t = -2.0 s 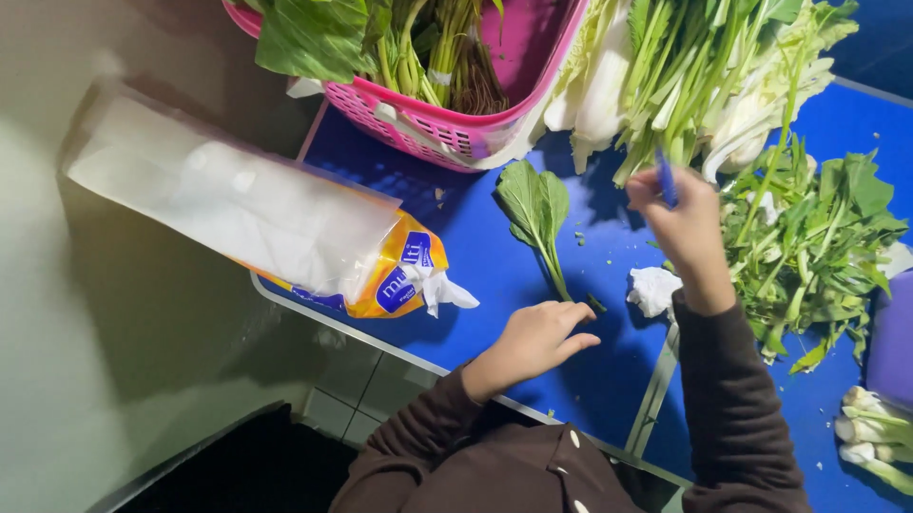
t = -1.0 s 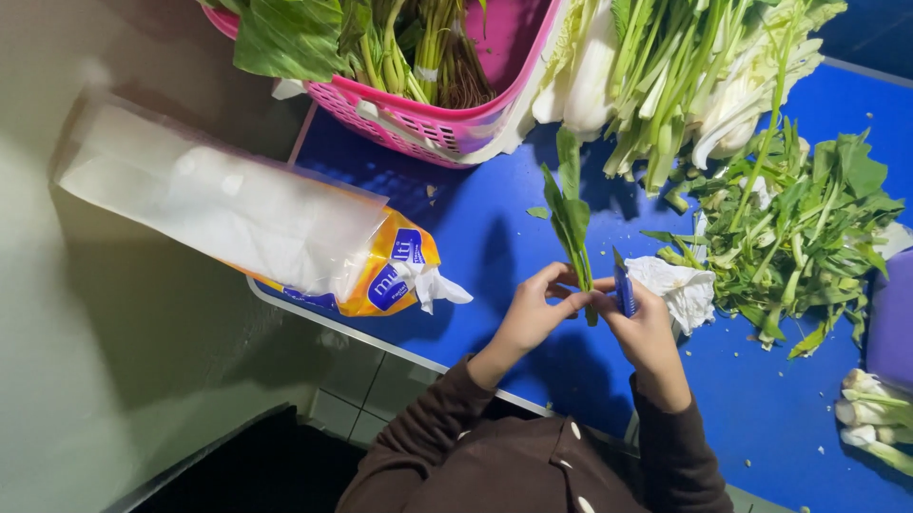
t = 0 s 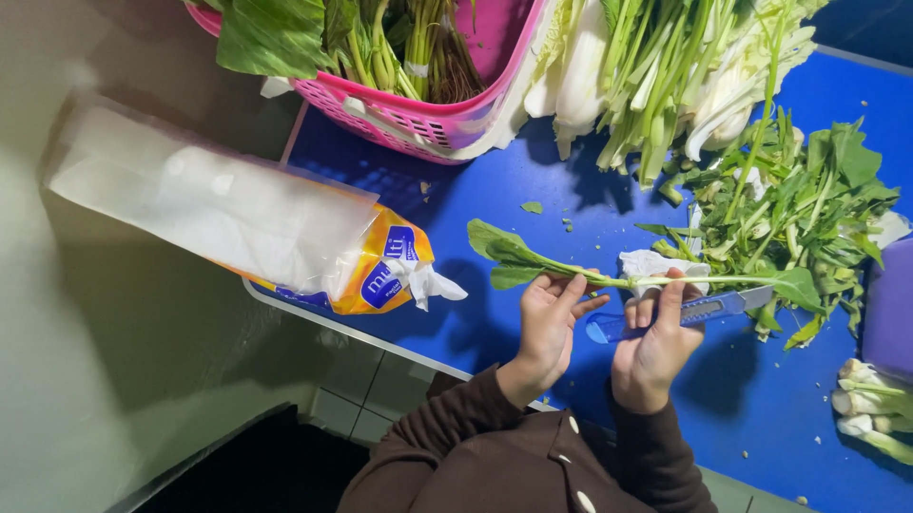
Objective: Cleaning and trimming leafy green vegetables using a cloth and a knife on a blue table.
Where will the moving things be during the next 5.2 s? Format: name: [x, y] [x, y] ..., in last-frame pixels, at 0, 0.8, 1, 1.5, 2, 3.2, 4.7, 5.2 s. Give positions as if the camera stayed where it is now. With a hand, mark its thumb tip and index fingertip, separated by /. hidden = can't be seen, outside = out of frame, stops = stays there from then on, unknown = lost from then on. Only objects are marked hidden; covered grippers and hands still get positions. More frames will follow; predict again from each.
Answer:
blue utility knife: [682, 312] [747, 332] [643, 325] [600, 291] [783, 263] [624, 320] [672, 320] [659, 323]
crumpled white wiping cloth: [662, 271] [662, 271] [662, 271] [662, 271] [662, 271] [584, 313] [607, 314] [599, 323]
large green leaf with long stalk: [742, 281] [760, 243] [616, 234] [517, 209] [525, 209] [529, 226] [532, 231] [511, 228]
small leafy green sprig: [516, 258] [552, 213] stops
left hand: [583, 276]/[579, 273] [532, 256]/[530, 241] [596, 303]/[607, 286] [553, 255]/[559, 252] [557, 264]/[564, 264] [585, 269]/[588, 268] [567, 273]/[577, 297] [570, 269]/[574, 282]
right hand: [679, 283]/[669, 276] [703, 316]/[694, 297] [612, 324]/[603, 330] [589, 304]/[607, 296] [748, 258]/[804, 232] [599, 306]/[592, 292] [628, 303]/[638, 301] [626, 308]/[628, 301]

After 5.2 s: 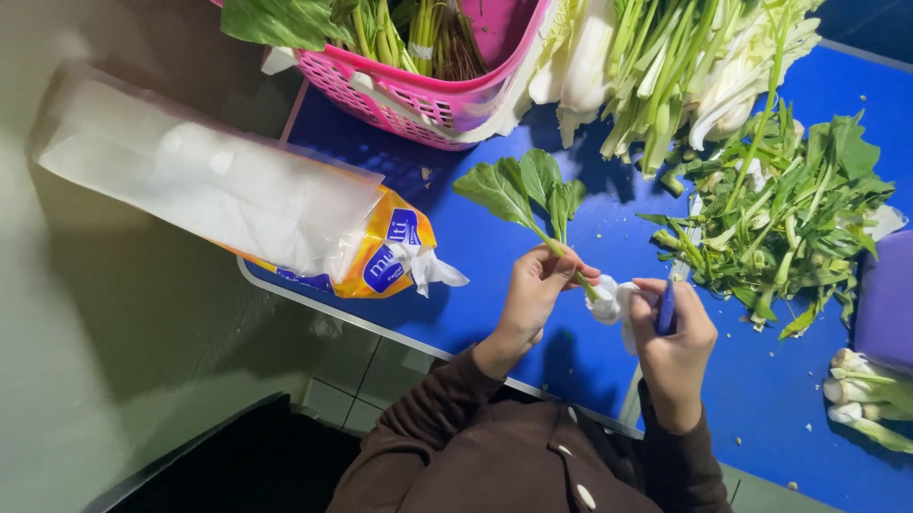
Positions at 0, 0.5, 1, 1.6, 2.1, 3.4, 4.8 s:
blue utility knife: [666, 306] [606, 311] [638, 316] [628, 309] [631, 309] [686, 306] [642, 316]
crumpled white wiping cloth: [612, 302] [581, 307] [597, 315] [597, 311] [599, 311] [658, 299] [682, 299]
large green leaf with long stalk: [518, 211] [524, 213] [519, 210] [509, 229] [518, 227] [625, 229] [551, 241]
left hand: [577, 253]/[580, 266] [589, 263]/[589, 264] [586, 261]/[584, 256] [586, 264]/[584, 265] [597, 273]/[593, 273] [626, 311]/[630, 259] [617, 267]/[576, 251]
right hand: [633, 292]/[635, 285] [586, 305]/[596, 284] [613, 301]/[616, 304] [611, 297]/[622, 305] [614, 301]/[626, 307] [651, 310]/[656, 278] [639, 330]/[640, 317]

